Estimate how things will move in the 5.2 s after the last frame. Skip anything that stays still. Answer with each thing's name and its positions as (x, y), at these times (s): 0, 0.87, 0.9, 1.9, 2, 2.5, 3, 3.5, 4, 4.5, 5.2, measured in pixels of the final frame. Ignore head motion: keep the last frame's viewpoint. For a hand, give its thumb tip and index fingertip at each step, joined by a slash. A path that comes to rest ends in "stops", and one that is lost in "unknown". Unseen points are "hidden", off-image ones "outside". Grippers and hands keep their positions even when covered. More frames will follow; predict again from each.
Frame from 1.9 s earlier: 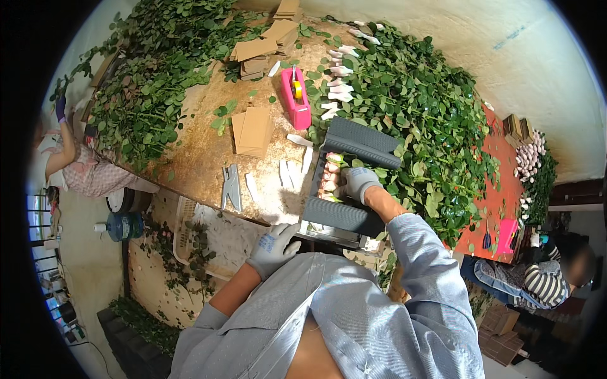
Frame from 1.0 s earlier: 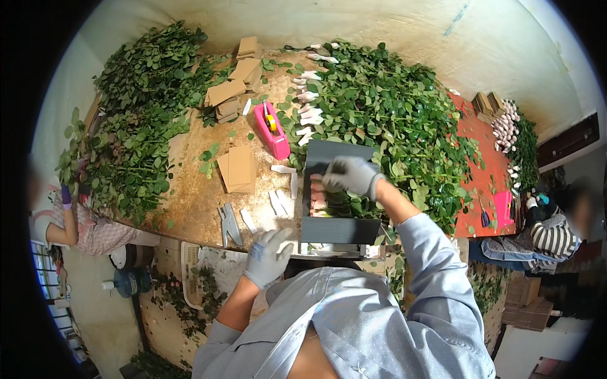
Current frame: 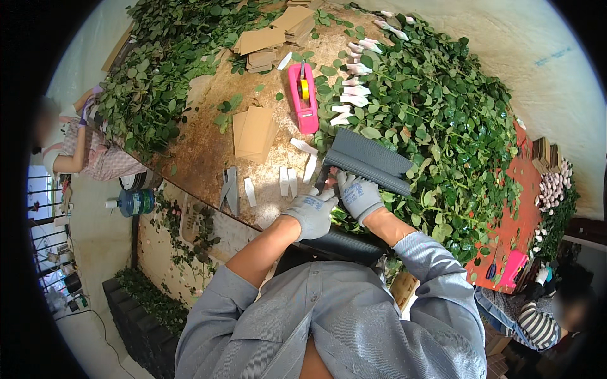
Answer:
dark gray corrugated wrapping sheet: (358, 189) (360, 171) (360, 170) (347, 222) (347, 222) (352, 196) (354, 191) (356, 191) (353, 191) (361, 190) (359, 190)
brown cardboard rectangle: (255, 131) (255, 131) (255, 131) (255, 131) (255, 131) (255, 131) (259, 122) (271, 124) (252, 122) (340, 192) (340, 193)
left hand: (326, 217)/(334, 197) (309, 193)/(317, 177) (306, 190)/(312, 173) (287, 218)/(306, 214) (309, 216)/(318, 204) (337, 234)/(331, 222) (276, 138)/(252, 120) (279, 147)/(255, 122) (267, 138)/(230, 118) (325, 201)/(325, 196) (326, 235)/(335, 217)
right hand: (343, 185)/(347, 178) (385, 155)/(390, 144) (387, 159)/(391, 149) (330, 217)/(340, 201) (333, 215)/(342, 199) (343, 207)/(346, 197) (337, 213)/(349, 201) (341, 211)/(350, 200) (337, 213)/(350, 201) (338, 221)/(339, 205) (336, 195)/(345, 197)

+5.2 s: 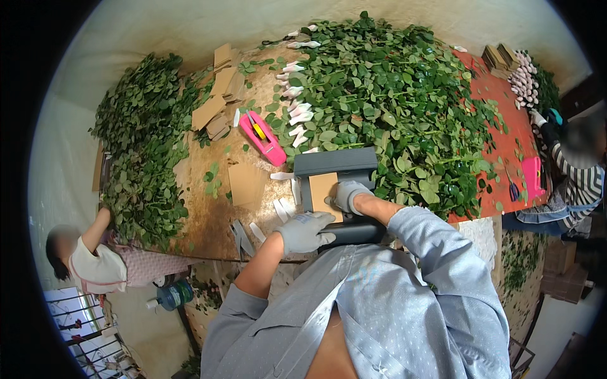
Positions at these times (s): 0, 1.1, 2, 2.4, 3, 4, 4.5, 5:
dark gray corrugated wrapping sheet: (343, 188) (347, 192) (347, 194) (344, 194) (346, 201) (346, 182) (341, 183) (344, 189)
brown cardboard rectangle: (324, 196) (325, 199) (325, 198) (324, 198) (325, 201) (329, 209) (322, 193) (322, 193)
leafy pink rose stem: hidden (358, 147) (361, 124) (364, 145) stops
leafy pink rose stem: hidden hidden hidden (356, 102) (352, 83) (375, 176) (365, 192) (361, 214)
white foam net sleeve: hidden hidden hidden hidden hidden (299, 190) (309, 193) (308, 217)
white foam net sleeve: hidden (310, 151) (266, 143) (306, 153) stops
left hand: (330, 236)/(332, 218) (326, 238)/(325, 235) (325, 238)/(323, 235) (325, 242)/(325, 236) (323, 247)/(326, 236) (330, 229)/(329, 225) (326, 230)/(327, 227) (308, 219)/(307, 215)
right hand: (326, 201)/(337, 200) (331, 120)/(331, 114) (359, 127)/(357, 123) (349, 114)/(347, 106) (343, 86)/(341, 83) (378, 181)/(375, 174) (339, 193)/(336, 183) (334, 213)/(326, 208)

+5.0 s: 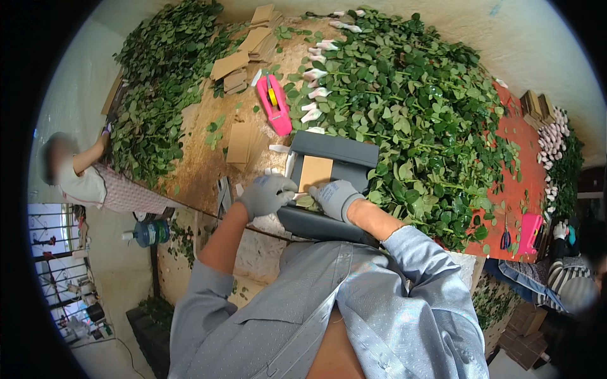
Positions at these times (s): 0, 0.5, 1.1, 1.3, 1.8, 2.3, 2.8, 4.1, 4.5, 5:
leafy pink rose stem: (370, 141) (370, 141) (370, 141) (370, 141) (376, 140) (386, 159) (354, 184) (350, 199) (350, 199) (358, 200)
leafy pink rose stem: (346, 208) (350, 205) (354, 216) (353, 214) (355, 213) (356, 217) (342, 214) (349, 214) stops
white foam net sleeve: (292, 195) (289, 192) (255, 169) stops
white foam net sleeve: (315, 131) (315, 131) (315, 131) (315, 131) (313, 138) (298, 158) (307, 177) hidden (248, 190) (248, 190)
left hand: (292, 197)/(293, 193) (273, 189)/(267, 189) (311, 223)/(316, 209) (308, 223)/(316, 208) (307, 219)/(314, 210) (305, 219)/(312, 208) (306, 219)/(315, 207) (252, 185)/(252, 178) (303, 220)/(313, 204) (299, 217)/(311, 205)
right hand: (320, 199)/(314, 192) (320, 197)/(313, 189) (323, 207)/(319, 200) (319, 175)/(315, 166) (371, 139)/(369, 135) (382, 160)/(383, 156) (339, 189)/(334, 173) (324, 197)/(323, 192) (320, 198)/(317, 193) (367, 131)/(367, 125)

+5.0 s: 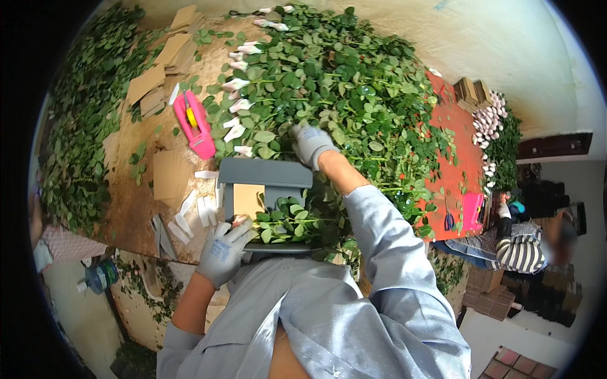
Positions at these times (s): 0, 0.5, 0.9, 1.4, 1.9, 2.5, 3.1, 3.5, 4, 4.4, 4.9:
leafy pink rose stems: (303, 144) (328, 121) (320, 176) (315, 156) hidden hidden hidden (304, 141) (362, 52) (466, 20) (499, 23)
right hand: (297, 143)/(297, 136) (327, 127)/(325, 121) (321, 184)/(320, 176) (311, 154)/(306, 150) (290, 109)/(289, 102) (309, 138)/(311, 126) (310, 131)/(311, 129) (294, 135)/(293, 133) (361, 59)/(359, 53) (444, 17)/outside (477, 9)/outside

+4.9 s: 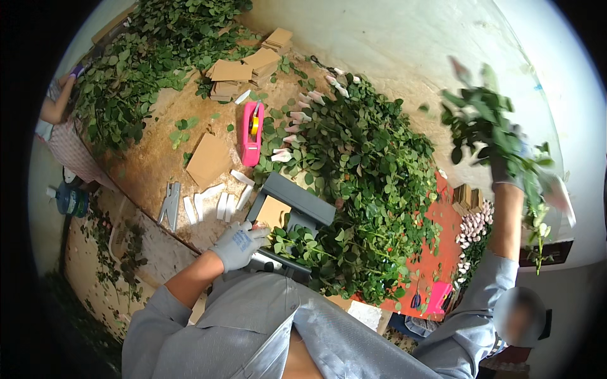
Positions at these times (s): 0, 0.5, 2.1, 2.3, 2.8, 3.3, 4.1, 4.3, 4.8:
leafy pink rose stems: (503, 147) (390, 157) (307, 233) (305, 234) (300, 236) (298, 238) (298, 239) (304, 240) (304, 240)
white foam net sleeve: (558, 197) (341, 129) (267, 216) (263, 216) (261, 222) (247, 222) (224, 222) (218, 221) (218, 221)
left hand: (253, 250)/(263, 243) (256, 253)/(265, 243) (250, 250)/(259, 243) (253, 252)/(261, 242) (253, 220)/(254, 214) (229, 215)/(232, 199) (247, 245)/(268, 229) stops
right hand: (492, 135)/(497, 127) (386, 152)/(388, 155) (291, 229)/(290, 221) (281, 226)/(280, 218) (279, 228)/(276, 220) (275, 227)/(273, 218) (278, 227)/(273, 217) (303, 235)/(305, 224) (334, 176)/(340, 173)

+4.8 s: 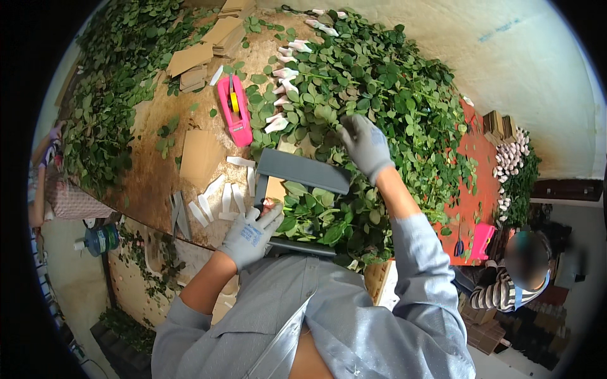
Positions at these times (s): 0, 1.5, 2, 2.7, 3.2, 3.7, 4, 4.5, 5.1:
leafy pink rose stem: hidden (330, 116) (501, 58) (455, 136) (329, 202) (319, 202) (320, 204) (320, 201) (317, 200)
white foam net sleeve: hidden (285, 106) (558, 53) (375, 94) (276, 192) (276, 190) (277, 191) (277, 189) (227, 182)
left hand: (261, 239)/(279, 216) (270, 244)/(280, 223) (269, 242)/(281, 219) (268, 238)/(279, 214) (267, 237)/(277, 217) (270, 241)/(282, 214) (263, 198)/(267, 186) (257, 192)/(260, 186) (243, 216)/(242, 196)
right hand: (340, 133)/(347, 126) (319, 120)/(319, 117) (497, 46)/(496, 45) (460, 147)/(457, 139) (318, 203)/(320, 196) (295, 195)/(293, 187) (295, 195)/(292, 187) (296, 189)/(296, 182) (290, 197)/(290, 185)

